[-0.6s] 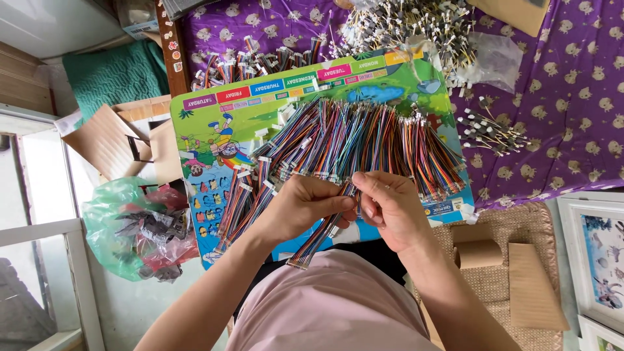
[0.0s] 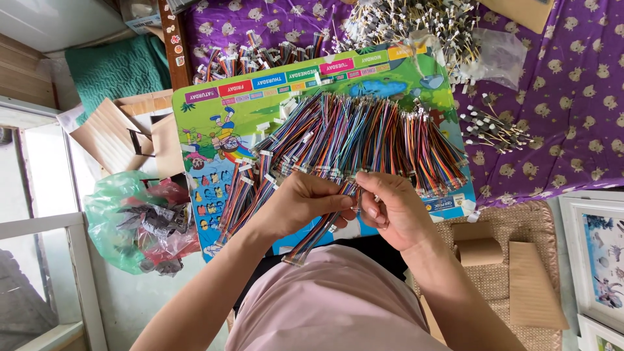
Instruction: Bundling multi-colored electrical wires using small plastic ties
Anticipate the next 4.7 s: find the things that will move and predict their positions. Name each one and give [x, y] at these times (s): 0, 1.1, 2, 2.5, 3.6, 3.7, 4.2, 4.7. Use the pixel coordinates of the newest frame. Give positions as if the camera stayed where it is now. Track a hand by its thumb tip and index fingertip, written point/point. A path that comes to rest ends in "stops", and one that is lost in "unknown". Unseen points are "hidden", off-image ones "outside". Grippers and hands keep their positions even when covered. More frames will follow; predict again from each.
left hand: [354, 202]/[351, 218] [345, 197]/[339, 212] [347, 207]/[346, 215] [350, 207]/[349, 213] [349, 194]/[349, 201] [348, 197]/[350, 204] [352, 197]/[352, 211] [349, 196]/[351, 203]
right hand: [363, 179]/[358, 193] [355, 173]/[352, 203] [347, 171]/[358, 209] [344, 175]/[344, 195] [357, 173]/[351, 205] [355, 174]/[353, 209] [358, 182]/[359, 219] [359, 183]/[351, 221]

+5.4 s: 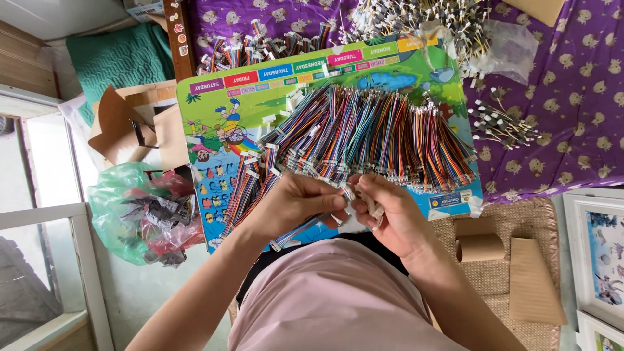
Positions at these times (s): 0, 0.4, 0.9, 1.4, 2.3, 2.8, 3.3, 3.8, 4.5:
multi-colored wire bundle: [310, 222] [309, 222] [310, 234] [302, 227] [300, 221] [301, 223] [310, 221] [329, 197] [249, 195]
small white plastic connectors: [373, 209] [374, 212] [381, 218] [390, 224] hidden hidden [378, 210] [377, 201] [416, 217]
left hand: [347, 203]/[349, 204] [341, 209]/[343, 213] [350, 227]/[352, 228] [347, 223]/[349, 222] [347, 220]/[347, 220] [347, 215]/[346, 218] [338, 213]/[340, 225] [342, 205]/[331, 220] [251, 173]/[241, 158]
right hand: [363, 184]/[351, 180] [361, 194]/[350, 187] [356, 207]/[346, 201] [367, 206]/[354, 197] [363, 209]/[353, 199] [356, 208]/[353, 202] [348, 211]/[343, 206] [350, 200]/[350, 193] [410, 183]/[397, 185]

